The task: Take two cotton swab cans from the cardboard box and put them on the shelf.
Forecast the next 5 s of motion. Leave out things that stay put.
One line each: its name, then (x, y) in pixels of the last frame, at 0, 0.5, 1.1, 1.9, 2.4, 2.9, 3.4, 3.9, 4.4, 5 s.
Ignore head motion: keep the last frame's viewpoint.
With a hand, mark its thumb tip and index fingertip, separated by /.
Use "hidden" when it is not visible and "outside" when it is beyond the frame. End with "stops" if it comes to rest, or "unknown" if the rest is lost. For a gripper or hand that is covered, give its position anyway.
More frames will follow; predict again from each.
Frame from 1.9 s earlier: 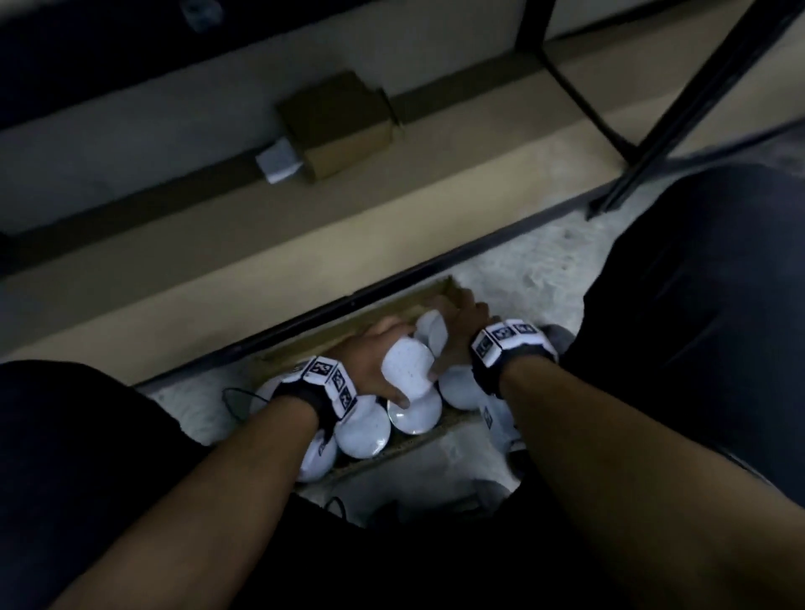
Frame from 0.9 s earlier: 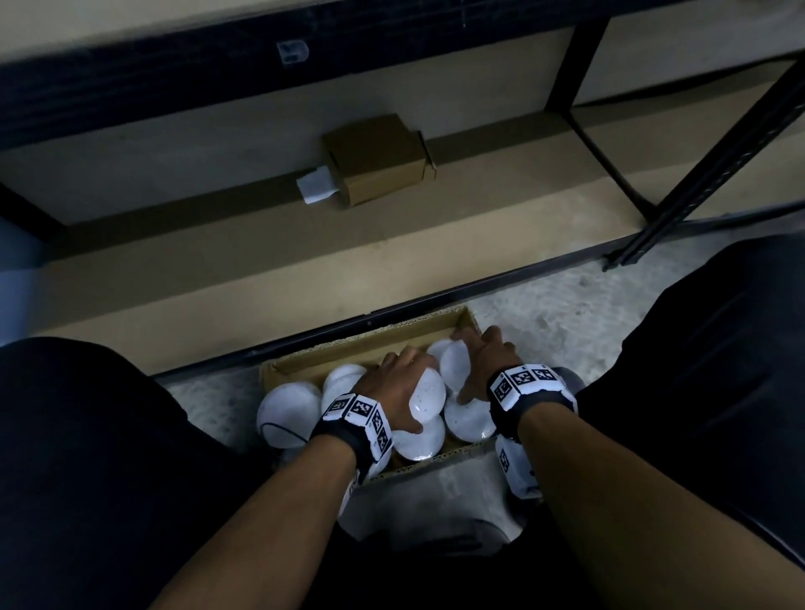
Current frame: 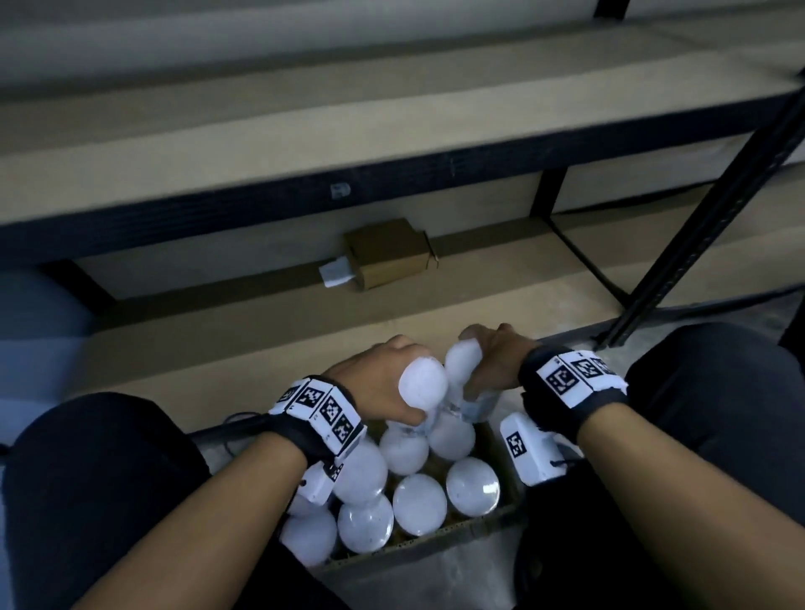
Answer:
white cotton swab can: (421, 390) (414, 284) (395, 110) (387, 114) (393, 110) (388, 96) (387, 81) (389, 70) (390, 64) (396, 54)
white cotton swab can: (467, 374) (498, 258) (506, 90) (476, 97) (475, 95) (469, 84) (459, 67) (454, 58) (451, 54) (446, 42)
left hand: (421, 418)/(435, 358) (420, 298)/(445, 208) (399, 76)/outside (393, 76)/(414, 20) (406, 49)/(406, 30) (393, 38)/(406, 28) (396, 32)/(403, 20) (396, 24)/(402, 12) (395, 16)/(401, 4) (398, 26)/outside
right hand: (466, 397)/(463, 337) (498, 274)/(477, 194) (498, 38)/outside (459, 48)/(477, 28) (483, 40)/(461, 28) (480, 33)/(455, 27) (467, 26)/(446, 19) (457, 21)/(442, 7) (455, 13)/(436, 5) outside

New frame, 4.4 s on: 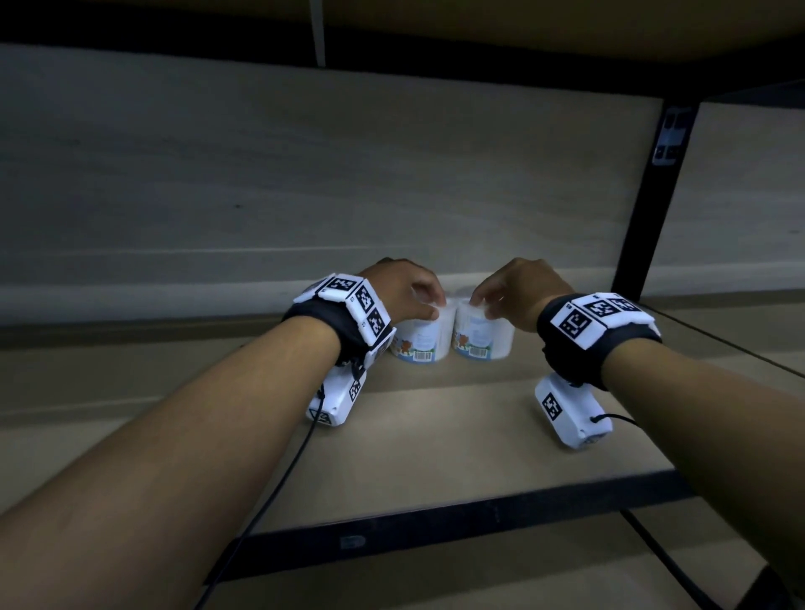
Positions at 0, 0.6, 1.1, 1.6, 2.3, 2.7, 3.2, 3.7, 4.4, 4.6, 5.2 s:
left hand: (434, 312)/(440, 302) (436, 322)/(437, 296) (436, 341)/(431, 321) (420, 462)/(376, 468) outside outside outside outside outside outside outside
right hand: (490, 312)/(472, 303) (497, 304)/(470, 299) (490, 310)/(469, 319) (459, 457)/(492, 486) outside outside outside outside outside outside outside

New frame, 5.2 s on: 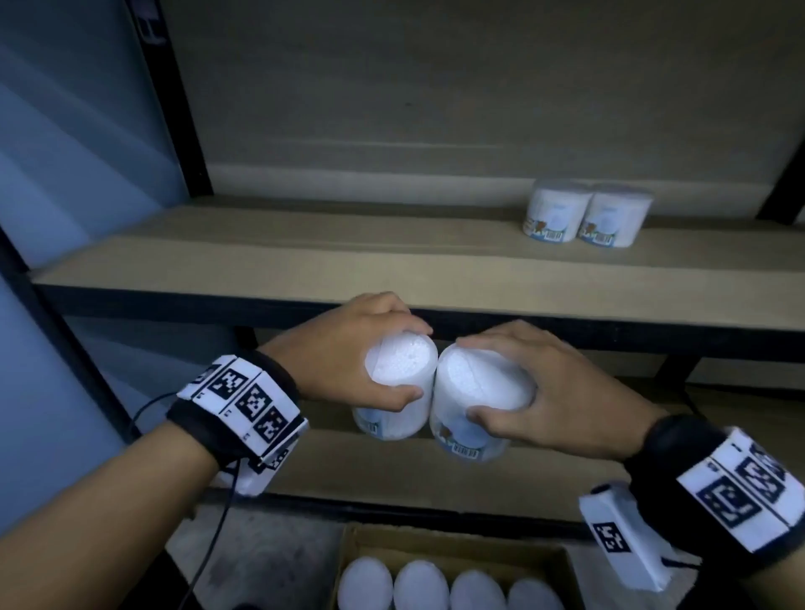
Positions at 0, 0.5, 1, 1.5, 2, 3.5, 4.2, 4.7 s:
white cotton swab can: (396, 384) (415, 254) (428, 240) (429, 253) (429, 254) (439, 217) stops
white cotton swab can: (478, 400) (506, 270) (503, 254) (502, 262) (502, 261) (494, 219) stops
left hand: (416, 394)/(431, 336) (439, 244)/(452, 204) (455, 222)/(459, 198) (453, 234)/(455, 213) (440, 229)/(441, 224) (446, 189)/(451, 185) (451, 186)/(455, 182) (453, 208)/(461, 191)
right hand: (472, 420)/(454, 344) (501, 257)/(486, 204) (507, 225)/(489, 203) (499, 244)/(492, 211) (515, 236)/(507, 232) (511, 196)/(498, 192) (515, 193)/(506, 190) (551, 218)/(525, 201)

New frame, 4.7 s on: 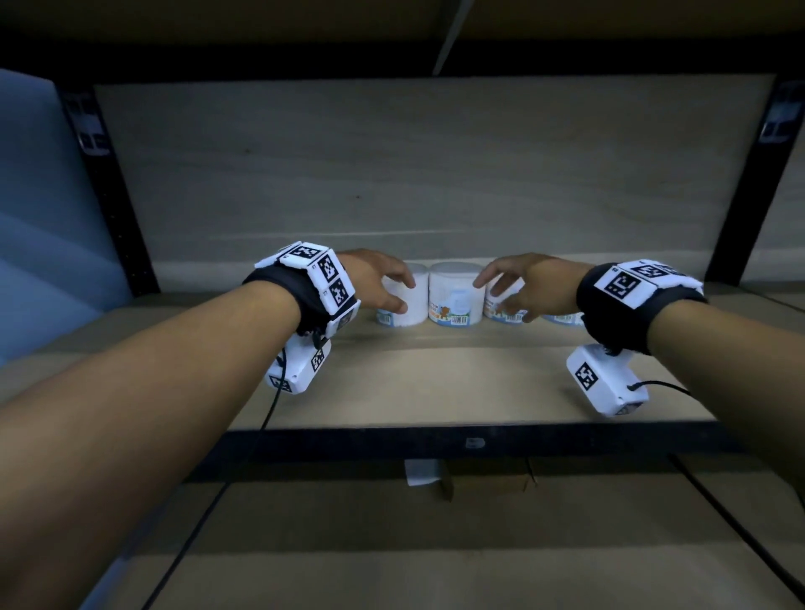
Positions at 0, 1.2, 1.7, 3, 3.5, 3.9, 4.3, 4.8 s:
left hand: (405, 303)/(413, 282) (513, 591)/(503, 582) outside outside outside outside outside outside/(450, 564)
right hand: (506, 306)/(478, 290) (545, 593)/(529, 561) outside outside outside outside outside outside/(472, 556)

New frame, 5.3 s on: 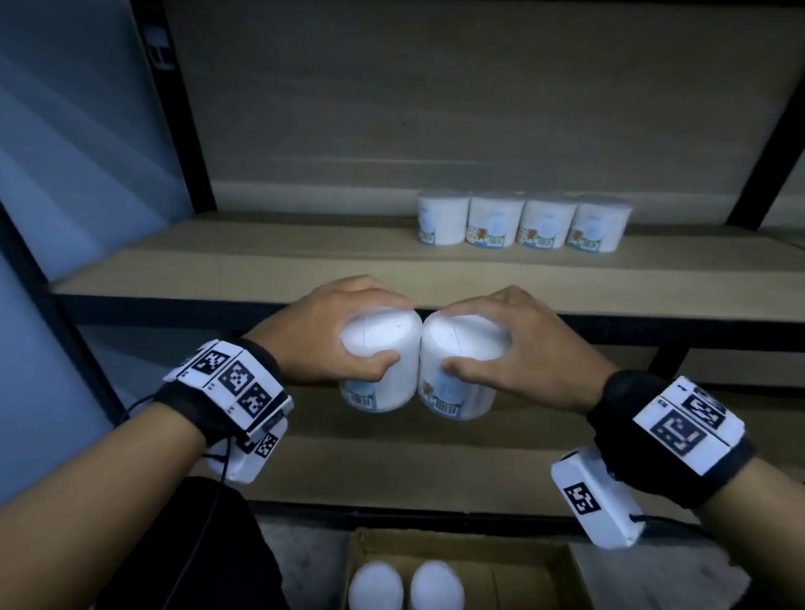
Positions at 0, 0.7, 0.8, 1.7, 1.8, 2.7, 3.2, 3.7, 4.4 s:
white cotton swab can: (380, 358) (307, 245) (306, 246) (311, 258) (312, 257) (330, 234) (337, 226) (341, 219) (345, 221)
white cotton swab can: (460, 365) (380, 252) (377, 255) (377, 257) (378, 256) (385, 233) (387, 227) (389, 222) (391, 220)
left hand: (392, 358)/(411, 309) (323, 227)/(340, 202) (321, 226)/(336, 205) (330, 233)/(337, 224) (328, 231)/(336, 224) (341, 212)/(345, 204) (345, 203)/(350, 195) (346, 200)/(352, 192) (354, 223)/(361, 201)
right hand: (451, 367)/(441, 310) (365, 231)/(372, 214) (363, 232)/(373, 215) (372, 236)/(366, 227) (372, 237)/(366, 227) (381, 222)/(372, 210) (385, 212)/(378, 201) (387, 209)/(380, 198) (425, 205)/(416, 195)

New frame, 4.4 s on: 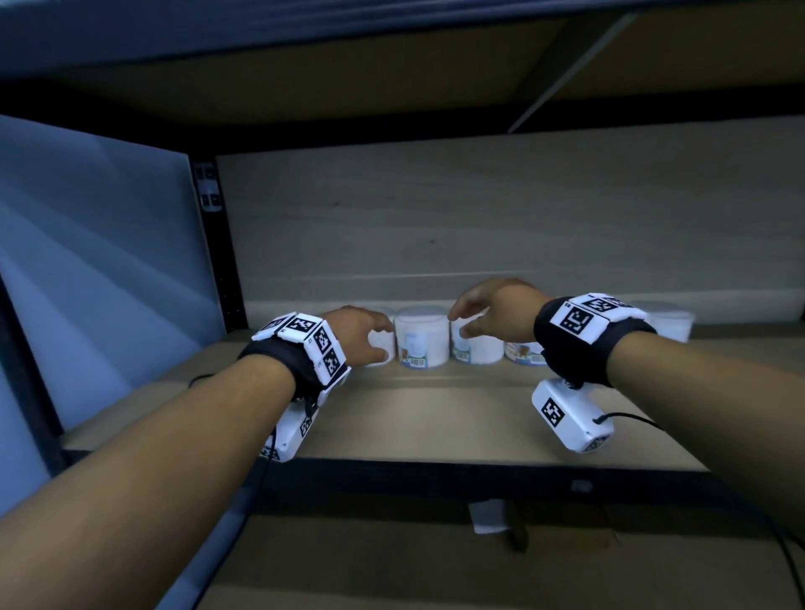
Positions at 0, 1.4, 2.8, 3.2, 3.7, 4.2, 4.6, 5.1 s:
left hand: (385, 351)/(391, 324) outside outside outside outside outside outside outside/(734, 521)
right hand: (461, 332)/(450, 320) outside outside outside outside outside outside outside/(775, 505)

